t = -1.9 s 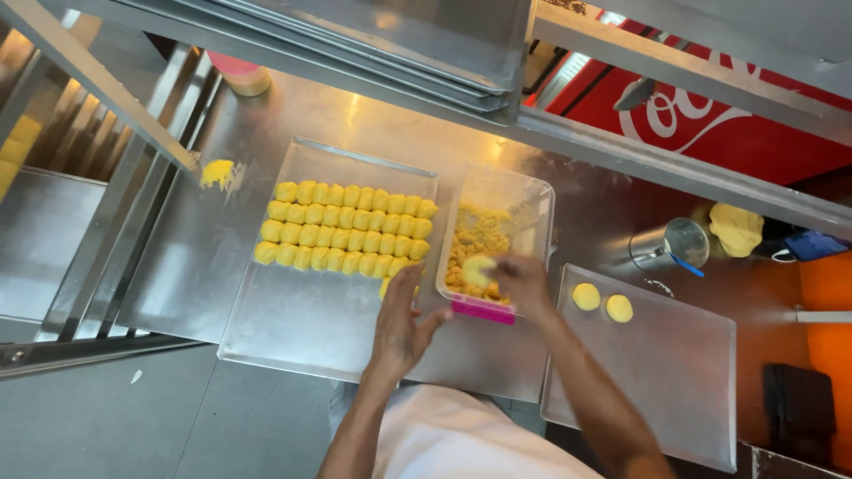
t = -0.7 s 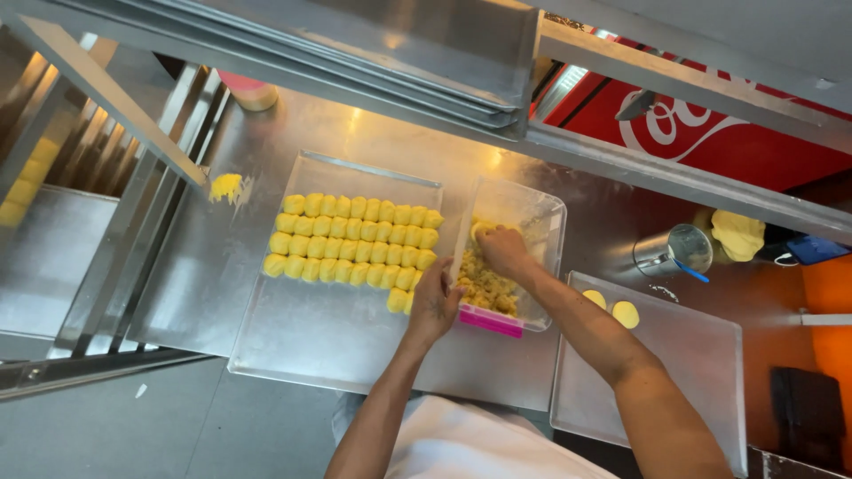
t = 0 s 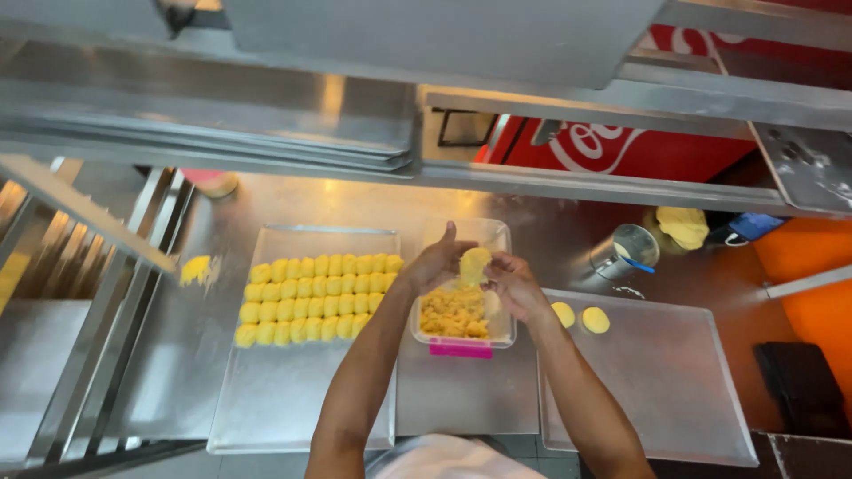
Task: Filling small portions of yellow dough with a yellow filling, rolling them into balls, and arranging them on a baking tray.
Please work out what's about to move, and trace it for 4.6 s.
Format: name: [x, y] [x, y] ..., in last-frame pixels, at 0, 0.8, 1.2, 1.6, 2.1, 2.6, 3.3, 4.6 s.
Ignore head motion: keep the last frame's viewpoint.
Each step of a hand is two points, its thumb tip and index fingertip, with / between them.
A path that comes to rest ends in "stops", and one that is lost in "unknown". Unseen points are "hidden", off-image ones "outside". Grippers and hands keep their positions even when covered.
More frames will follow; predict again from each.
yellow dough ball: [474, 265] [477, 274] [472, 290] [534, 333] [575, 380] [515, 427] [485, 416] [820, 325]
left hand: [449, 221]/[479, 244] [476, 307]/[468, 248] [464, 315]/[471, 263] [524, 353]/[531, 323] [572, 396]/[582, 377] [502, 456]/[506, 436] [479, 410]/[479, 410] [598, 392]/[608, 391]
right hand: [481, 268]/[482, 259] [478, 264]/[485, 259] [471, 304]/[482, 279] [524, 354]/[547, 306] [570, 399]/[586, 376] [524, 429]/[521, 428] [494, 418]/[491, 415] [821, 337]/[822, 327]

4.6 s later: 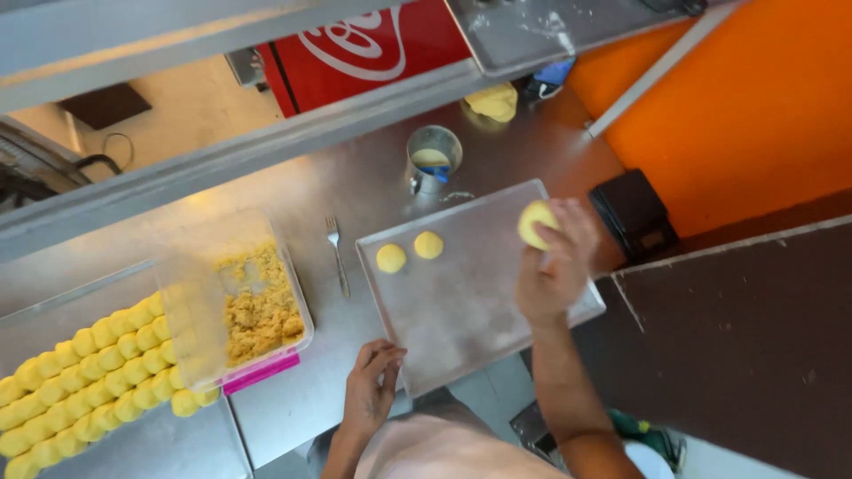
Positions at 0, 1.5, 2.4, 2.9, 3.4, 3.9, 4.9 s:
yellow dough ball: [537, 224] [466, 235] stops
yellow dough ball: [185, 402] [180, 400] [165, 450] [238, 334] [230, 296] [215, 285] [229, 314]
left hand: [394, 360]/[405, 354] [179, 400]/[162, 402] [132, 472]/[125, 452] [177, 417]/[143, 408] [179, 393]/[143, 374] [175, 398]/[140, 379] [214, 355]/[206, 293]
right hand: [537, 240]/[535, 229] [361, 316]/[357, 308] [140, 478]/[125, 431] [223, 344]/[218, 330] [224, 331]/[229, 310] [209, 302]/[212, 283] [232, 313]/[237, 300]

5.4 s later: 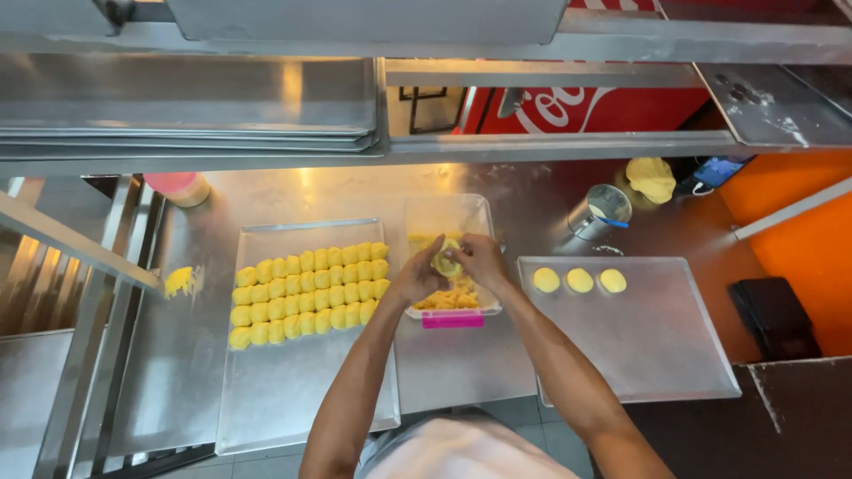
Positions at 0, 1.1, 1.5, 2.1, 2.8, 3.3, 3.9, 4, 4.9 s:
yellow dough ball: [447, 258] [525, 324] [477, 368] [479, 367] [586, 328] [643, 279] stops
left hand: [451, 287]/[440, 232] [571, 379]/[573, 344] [493, 388]/[493, 365] [473, 348]/[462, 339] [542, 355]/[539, 347] [566, 365]/[561, 353] [372, 319]/[365, 339] [386, 314]/[368, 320] [394, 316]/[394, 300]
right hand: [449, 250]/[454, 249] [556, 359]/[559, 348] [496, 375]/[491, 372] [481, 316]/[489, 316] [607, 337]/[610, 308] [657, 306]/[679, 289] [672, 275]/[656, 263] [619, 283]/[609, 273] [518, 277]/[503, 271]

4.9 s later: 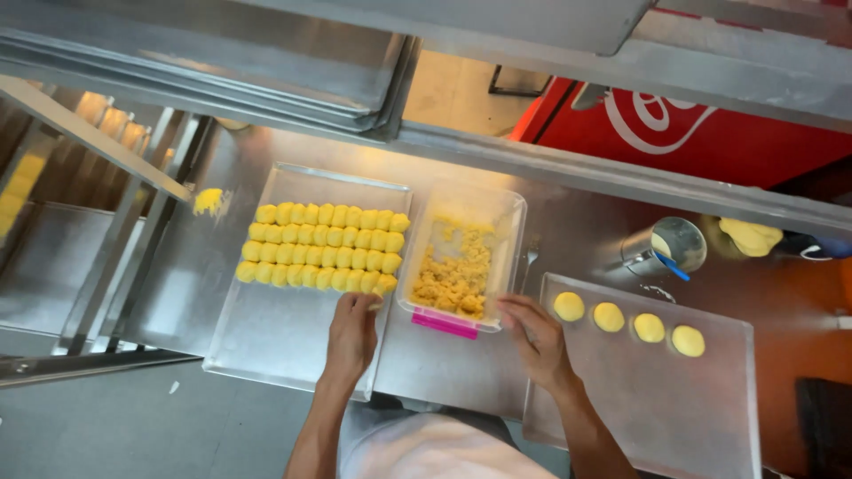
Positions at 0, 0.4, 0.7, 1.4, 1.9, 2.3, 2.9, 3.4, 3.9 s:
yellow dough ball: [374, 305] [387, 316] [373, 331] [429, 240] [436, 226] [433, 236] [440, 231] [466, 244] [457, 239]
left hand: [373, 309]/[378, 292] [387, 324]/[377, 292] [365, 330]/[367, 318] [403, 292]/[387, 254] [401, 292]/[385, 253] [404, 295]/[387, 255] [398, 288]/[384, 247] [463, 226]/[468, 223] [459, 211]/[458, 214]
right hand: [506, 319]/[494, 305] [383, 329]/[384, 301] [370, 338]/[370, 312] [421, 250]/[424, 250] [431, 239]/[434, 233] [424, 250]/[428, 247] [439, 243]/[442, 233] [475, 246]/[483, 236] [464, 232]/[471, 223]

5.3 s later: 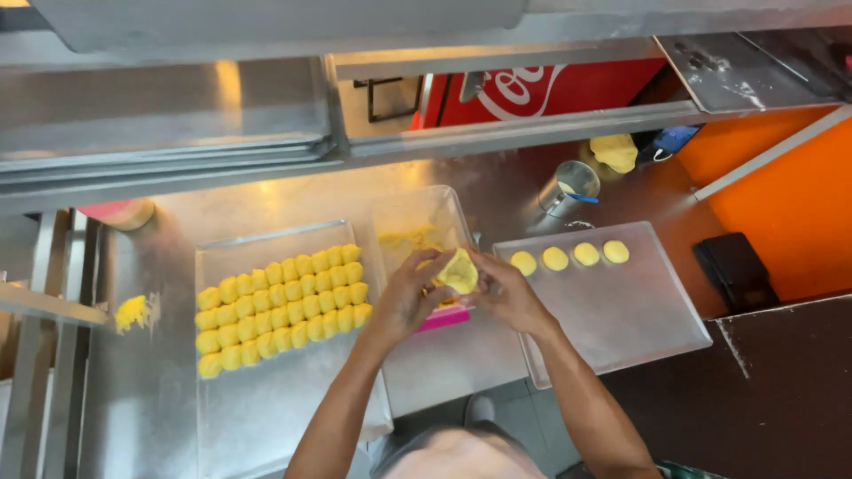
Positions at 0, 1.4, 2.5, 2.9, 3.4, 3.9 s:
yellow dough ball: [458, 271] [496, 360] [550, 333] [845, 199] [665, 236] [658, 234]
left hand: [447, 289]/[452, 249] [487, 374]/[487, 352] [511, 369]/[505, 362] [571, 329]/[562, 326] [643, 262]/[652, 242] [636, 254]/[637, 235]
right hand: [461, 301]/[462, 247] [513, 359]/[507, 353] [547, 341]/[552, 319] [824, 216]/[833, 202] [658, 257]/[670, 230] [651, 245]/[652, 230]

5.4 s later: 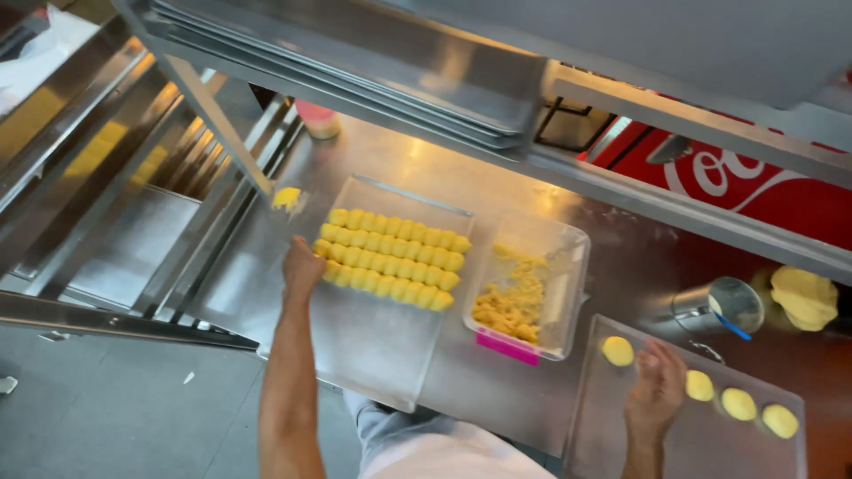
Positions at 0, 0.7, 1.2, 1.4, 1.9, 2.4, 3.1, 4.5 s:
yellow dough ball: [324, 267] [467, 339] [498, 289] [487, 267] [487, 276] [490, 274] [498, 274] [540, 274]
left hand: [316, 262]/[305, 244] [471, 354]/[471, 339] [475, 313]/[459, 287] [482, 313]/[465, 289] [486, 315]/[469, 289] [486, 318]/[471, 293] [457, 270]/[464, 266] [531, 303]/[535, 247]
right hand: [653, 359]/[651, 344] [460, 362]/[461, 339] [505, 291]/[505, 281] [482, 257]/[484, 261] [490, 289]/[493, 282] [487, 287]/[488, 279] [500, 301]/[498, 283] [541, 271]/[548, 264]

